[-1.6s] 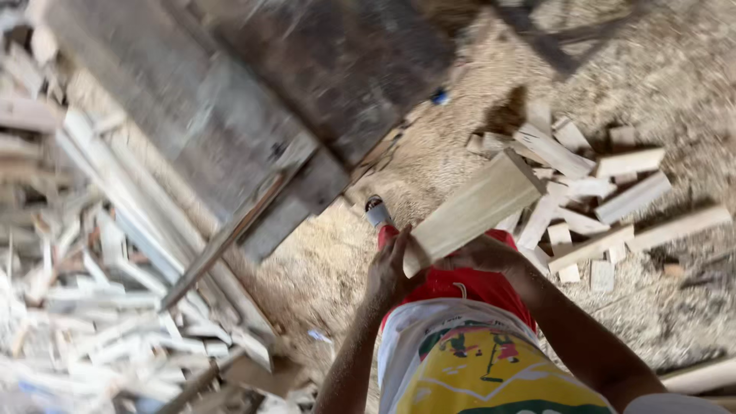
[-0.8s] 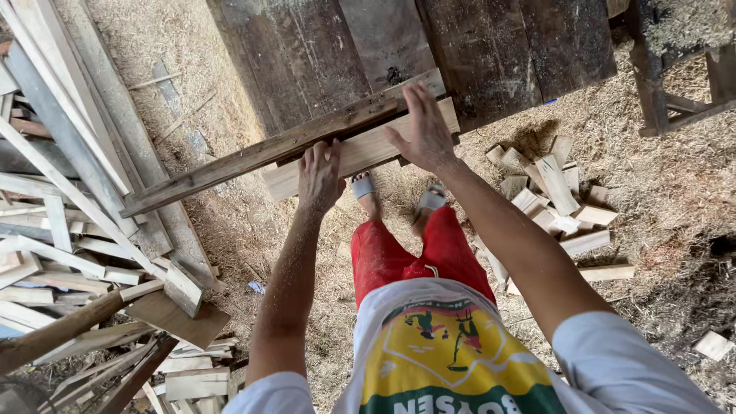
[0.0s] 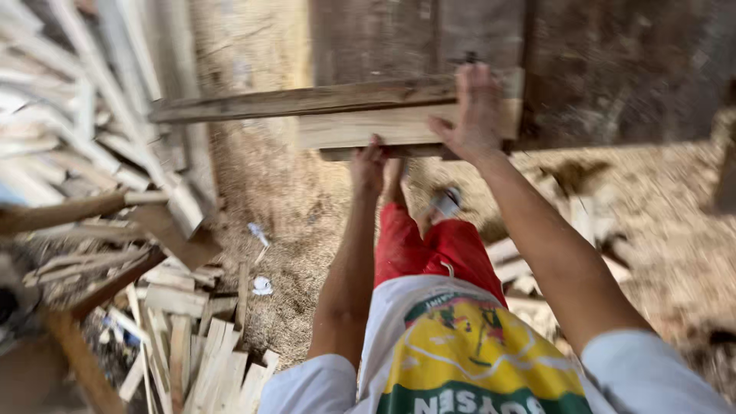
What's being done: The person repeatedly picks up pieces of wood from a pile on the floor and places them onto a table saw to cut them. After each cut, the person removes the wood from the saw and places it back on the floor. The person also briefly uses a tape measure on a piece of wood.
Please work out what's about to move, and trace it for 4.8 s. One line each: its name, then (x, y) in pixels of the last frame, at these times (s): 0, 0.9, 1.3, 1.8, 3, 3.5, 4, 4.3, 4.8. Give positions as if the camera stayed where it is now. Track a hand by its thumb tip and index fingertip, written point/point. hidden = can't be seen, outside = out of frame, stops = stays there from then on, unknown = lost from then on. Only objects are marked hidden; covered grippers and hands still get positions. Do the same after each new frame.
long pale wooden plank: (405, 125) (414, 96) (413, 18) outside outside (398, 51) (389, 131) (536, 37) (514, 52)
wooden saw sled with long fence: (336, 99) (340, 67) outside outside outside (317, 31) (317, 111) stops
left hand: (375, 133)/(370, 135) (377, 113)/(376, 117) (376, 38)/(378, 47) (375, 6)/(379, 19) (288, 159)/(295, 157) (357, 131)/(367, 130) (406, 164)/(400, 156) (442, 59)/(439, 50) (454, 54)/(447, 42)
right hand: (419, 117)/(463, 55) (427, 79)/(467, 24) outside outside outside (412, 41)/outside (435, 138)/(442, 84) (638, 17)/outside (594, 30)/(591, 35)

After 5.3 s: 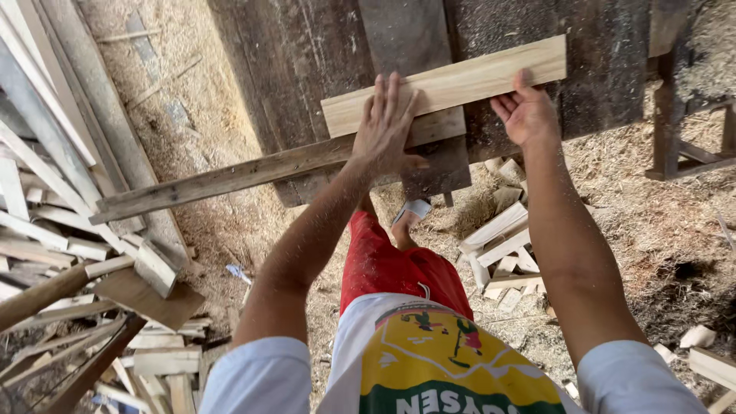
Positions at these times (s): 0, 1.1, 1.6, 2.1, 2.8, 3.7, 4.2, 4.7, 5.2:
long pale wooden plank: (445, 86) (436, 43) (429, 1) outside (378, 108) (351, 276) (297, 206) (296, 171) (296, 171)
wooden saw sled with long fence: (282, 166) (257, 128) (220, 79) (198, 41) (294, 189) (414, 292) stops
small wooden offcut: hidden hidden hidden outside (568, 152) hidden hidden hidden hidden
left hand: (425, 166)/(414, 89) (413, 111)/(400, 37) (403, 69)/outside (397, 42)/outside (397, 120)/(374, 78) (353, 317)/(355, 319) (298, 265)/(298, 271) (378, 290)/(369, 289) (399, 283)/(376, 255)
right hand: (519, 61)/(511, 69) (491, 52)/outside outside outside (568, 172)/(565, 137) (520, 313)/(505, 283) (513, 305)/(514, 297) (462, 325)/(459, 323) (499, 244)/(515, 256)

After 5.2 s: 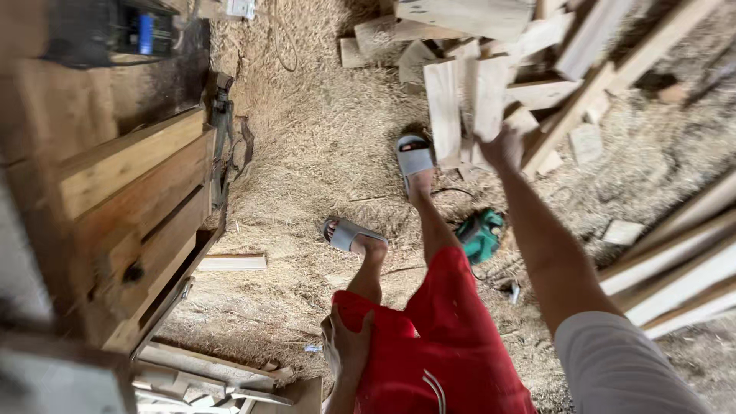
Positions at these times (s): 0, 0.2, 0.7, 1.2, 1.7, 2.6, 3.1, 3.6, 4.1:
short pale wooden board: (489, 101) (485, 111) (368, 276) (93, 350) (65, 360) outside outside outside outside
left hand: (375, 312)/(330, 302) (372, 307)/(333, 298) (373, 357)/(353, 311) (68, 396)/(85, 366) (82, 369)/(116, 338) outside outside outside outside
right hand: (461, 127)/(505, 109) (454, 79)/(487, 70) (386, 247)/(381, 220) outside/(144, 396) outside/(8, 410) outside outside outside outside

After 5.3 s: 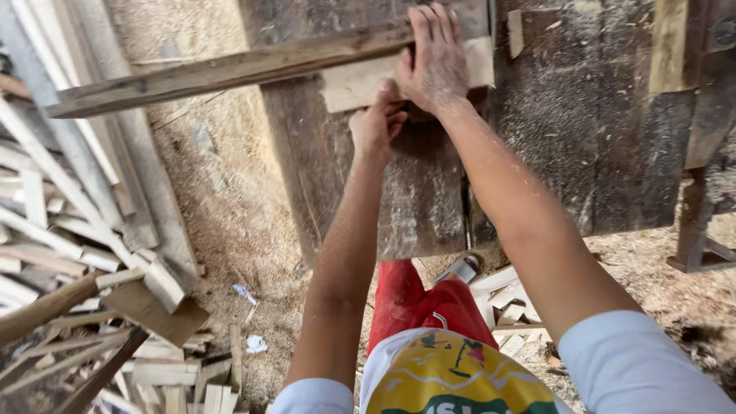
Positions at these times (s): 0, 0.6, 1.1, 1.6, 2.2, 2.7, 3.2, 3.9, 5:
short pale wooden board: (405, 76) (440, 256) (470, 149) (436, 167) (434, 150) (423, 87) (416, 55) (444, 173) outside
wooden saw sled with long fence: (265, 66) (298, 228) (298, 228) (298, 228) (285, 215) (273, 154) (267, 124) (300, 257) (236, 356)
left hand: (387, 79)/(396, 96) (436, 258)/(427, 243) (443, 142)/(419, 129) (404, 166)/(390, 157) (400, 149)/(387, 134) (393, 81)/(378, 71) (393, 41)/(378, 29) (402, 186)/(387, 180) outside
right hand: (399, 51)/outside (434, 247)/(446, 221) (548, 139)/(547, 121) (496, 164)/(512, 149) (401, 191)/(419, 133) (389, 123)/(411, 60) (378, 82)/(402, 10) (442, 262)/(456, 221) (382, 383)/(380, 380)

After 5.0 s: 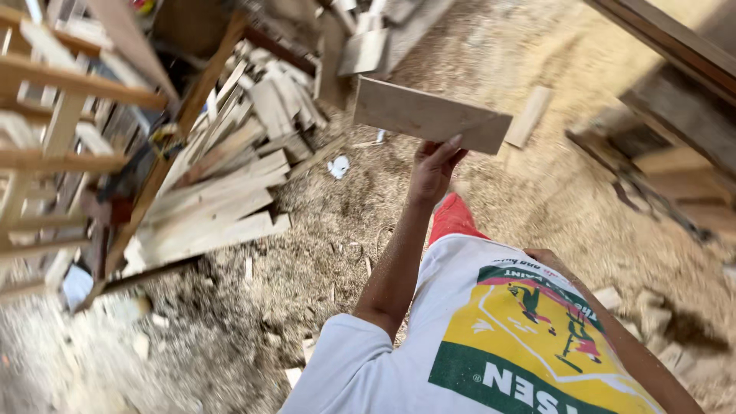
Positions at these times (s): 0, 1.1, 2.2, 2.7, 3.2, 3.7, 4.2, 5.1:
short pale wooden board: (431, 116) (342, 250) (371, 209) (330, 297) (325, 282) (330, 282) (334, 287) (416, 254)
red and yellow tape measure: hidden (140, 11) hidden (318, 184) (311, 219) (315, 219) (309, 218) outside
left hand: (452, 143)/(449, 131) (284, 266)/(290, 247) (312, 227)/(323, 216) (286, 345)/(287, 325) (289, 314)/(290, 309) (292, 316)/(291, 311) (292, 315)/(295, 311) (347, 250)/(360, 251)
right hand: (512, 259)/(505, 259) (145, 32)/outside (322, 210)/(331, 220) (310, 192)/(324, 186) (306, 225)/(317, 218) (310, 226)/(322, 219) (303, 225)/(315, 218) outside

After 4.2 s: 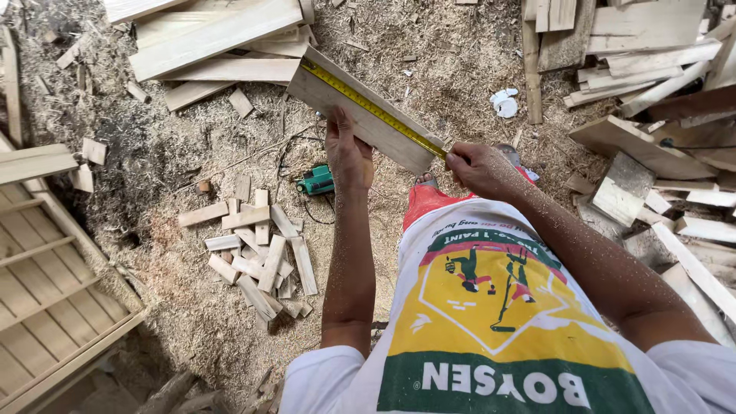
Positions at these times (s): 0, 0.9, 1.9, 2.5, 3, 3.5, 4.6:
short pale wooden board: (366, 112) (381, 200) (415, 173) (404, 280) (537, 290) (470, 307) (470, 307)
red and yellow tape measure: (455, 163) outside (516, 84) outside hidden hidden hidden
left hand: (337, 117)/(343, 99) (401, 168)/(397, 172) (404, 158)/(405, 141) (402, 244)/(409, 254) (497, 319)/(516, 309) (492, 315)/(500, 297) (387, 288)/(423, 295)
right hand: (448, 156)/(452, 168) outside (517, 99)/(508, 84) outside outside (363, 125)/(356, 114) (306, 278)/(301, 265)

